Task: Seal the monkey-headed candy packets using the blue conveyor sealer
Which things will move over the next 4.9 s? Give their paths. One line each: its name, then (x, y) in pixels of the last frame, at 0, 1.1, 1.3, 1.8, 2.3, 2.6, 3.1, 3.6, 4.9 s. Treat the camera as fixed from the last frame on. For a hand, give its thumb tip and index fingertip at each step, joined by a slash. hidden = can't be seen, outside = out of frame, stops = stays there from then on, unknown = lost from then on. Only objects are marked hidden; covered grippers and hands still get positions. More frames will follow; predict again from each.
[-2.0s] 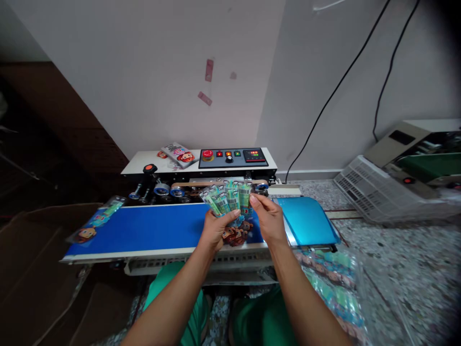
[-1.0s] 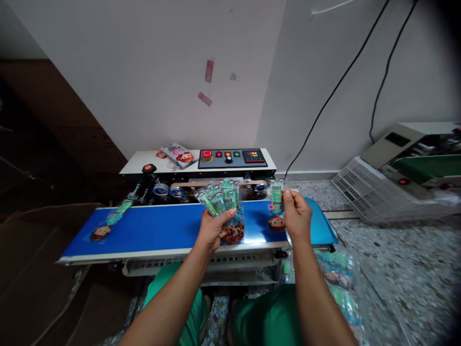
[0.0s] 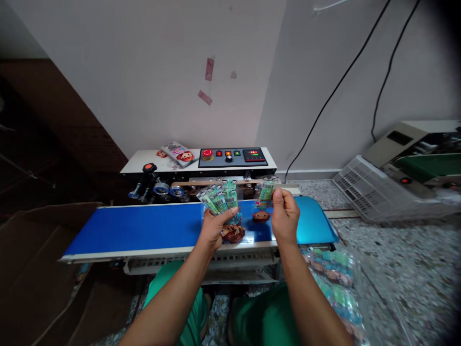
bunch of monkey candy packets: (225, 209) (232, 213) (234, 215) (231, 212) (230, 211) (227, 210) (228, 211) (228, 208) (228, 212)
monkey candy packet: (264, 200) (208, 216) (208, 216) (208, 216) hidden hidden hidden hidden hidden
monkey candy packet: hidden hidden (252, 198) (279, 202) (259, 206) (261, 208) (281, 210) (249, 216) (249, 216)
left hand: (239, 209)/(235, 203) (248, 215)/(245, 205) (250, 217)/(247, 209) (245, 213)/(243, 208) (245, 213)/(241, 200) (241, 211)/(236, 202) (242, 213)/(236, 207) (242, 210)/(238, 201) (239, 208)/(235, 202)
right hand: (279, 193)/(272, 193) (254, 200)/(253, 197) (266, 197)/(265, 197) (300, 193)/(295, 193) (270, 200)/(267, 198) (271, 200)/(267, 199) (291, 195)/(290, 195) (257, 195)/(251, 190) (264, 193)/(263, 191)

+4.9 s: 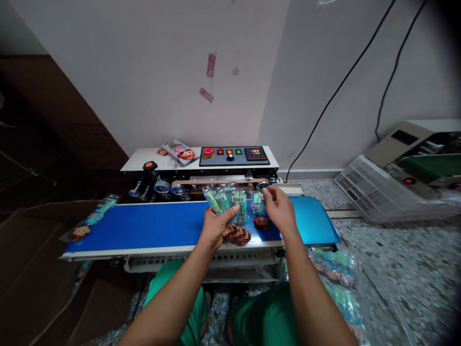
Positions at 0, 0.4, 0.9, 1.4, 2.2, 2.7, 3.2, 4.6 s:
bunch of monkey candy packets: (228, 211) (225, 208) (226, 209) (229, 208) (226, 212) (95, 218) (88, 217) (223, 209)
monkey candy packet: (259, 210) (221, 212) (162, 215) (162, 215) hidden hidden hidden hidden
monkey candy packet: hidden (253, 209) (282, 205) (240, 208) (151, 216) (104, 206) hidden hidden
monkey candy packet: hidden hidden hidden hidden (267, 200) (220, 210) (220, 210) hidden
left hand: (239, 207)/(235, 200) (238, 205)/(235, 200) (239, 207)/(238, 203) (243, 209)/(239, 201) (245, 212)/(240, 213) (111, 224)/(98, 229) (134, 211)/(133, 205) (244, 215)/(235, 218)
right hand: (265, 192)/(263, 190) (264, 196)/(256, 195) (290, 194)/(288, 195) (251, 199)/(246, 196) (275, 193)/(276, 192) (279, 193)/(277, 192) (257, 194)/(253, 194) (279, 196)/(278, 198)

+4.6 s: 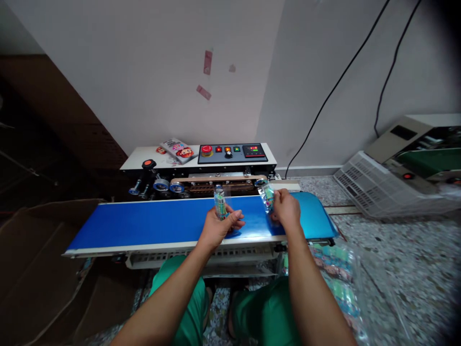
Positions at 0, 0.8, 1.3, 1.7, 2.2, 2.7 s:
monkey candy packet: (269, 202) (184, 212) (184, 212) (184, 212) hidden hidden
monkey candy packet: hidden (236, 217) (236, 215) (252, 204) (265, 200) (228, 214)
left hand: (242, 211)/(234, 215) (228, 205)/(226, 201) (227, 204)/(221, 192) (228, 203)/(222, 188) (229, 204)/(227, 194) (268, 248)/(264, 229)
right hand: (278, 192)/(277, 195) (242, 210)/(238, 214) (241, 208)/(237, 209) (264, 198)/(260, 199) (276, 193)/(274, 193) (453, 275)/(438, 262)

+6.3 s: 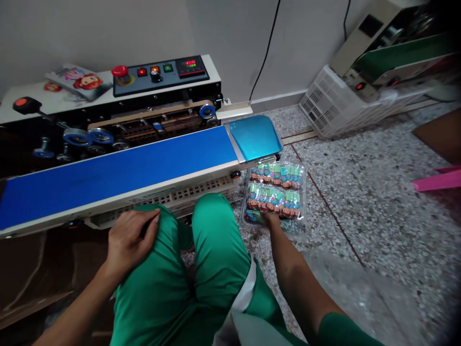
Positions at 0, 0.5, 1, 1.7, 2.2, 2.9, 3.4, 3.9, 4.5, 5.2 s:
bunch of monkey candy packets: (256, 217) hidden hidden (216, 220) (162, 134) (172, 123) (174, 125) (168, 121) (145, 115) (152, 121)
monkey candy packet: hidden hidden hidden hidden hidden hidden (194, 85) (187, 88) (218, 123) (188, 131)
left hand: (157, 223)/(161, 212) (160, 221)/(164, 211) (163, 220)/(166, 211) (223, 254)/(226, 200) (180, 156)/(178, 143) (181, 134)/(181, 129) (186, 133)/(185, 130) (181, 131)/(181, 124) (155, 126)/(153, 118) (162, 133)/(161, 129)

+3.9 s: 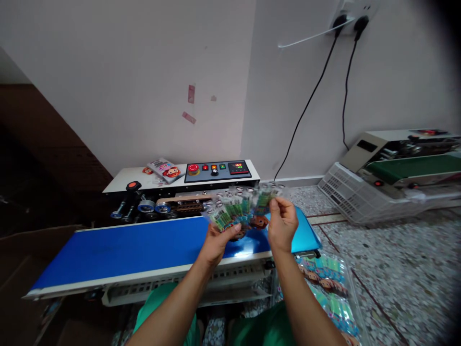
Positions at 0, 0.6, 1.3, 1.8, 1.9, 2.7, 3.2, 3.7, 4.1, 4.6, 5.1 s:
bunch of monkey candy packets: (230, 213) (216, 208) (218, 211) (224, 212) (218, 212) (220, 211) (218, 213) (221, 214) (218, 215) (219, 215) (224, 215)
monkey candy packet: (262, 207) (268, 219) (245, 223) (245, 223) (245, 223) (245, 223) hidden hidden hidden hidden hidden
monkey candy packet: hidden hidden hidden (243, 209) (256, 211) (211, 223) (179, 231) (179, 231) (179, 231) hidden hidden
monkey candy packet: hidden hidden hidden hidden hidden hidden (269, 210) (247, 218) (200, 222) stops
monkey candy packet: hidden hidden hidden hidden hidden hidden hidden hidden (237, 211) (263, 213) (221, 222)
left hand: (241, 225)/(238, 215) (223, 218)/(219, 209) (225, 222)/(222, 217) (229, 224)/(227, 216) (227, 224)/(226, 217) (229, 224)/(228, 217) (229, 222)/(228, 218) (230, 223)/(226, 217) (230, 223)/(228, 217) (230, 224)/(224, 216) (233, 225)/(231, 219)
right hand: (273, 202)/(274, 201) (272, 205)/(273, 207) (257, 203)/(256, 200) (255, 205)/(250, 205) (267, 202)/(262, 203) (246, 206)/(240, 200) (277, 202)/(274, 204) (251, 205)/(250, 205) (253, 205)/(249, 202) (271, 207)/(271, 207) (243, 209)/(237, 208)

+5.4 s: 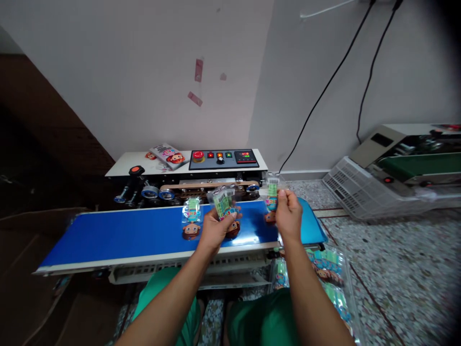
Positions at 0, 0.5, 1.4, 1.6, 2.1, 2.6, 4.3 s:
bunch of monkey candy packets: (225, 208) (228, 208) (232, 213) (233, 213) (229, 211) (233, 213) hidden
monkey candy packet: (272, 199) (258, 208) (161, 221) (161, 221) (161, 221) hidden hidden
monkey candy packet: hidden hidden (262, 207) (248, 212) (248, 212) (248, 212) hidden
left hand: (238, 213)/(235, 206) (237, 214)/(232, 208) (245, 218)/(238, 211) (244, 218)/(238, 209) (241, 212)/(239, 207) (247, 219)/(245, 215) (304, 300)/(306, 283)
right hand: (281, 194)/(274, 194) (266, 197)/(264, 197) (268, 195)/(271, 192) (256, 195)/(255, 193) (281, 194)/(274, 196) (267, 192)/(265, 193) (378, 337)/(376, 344)

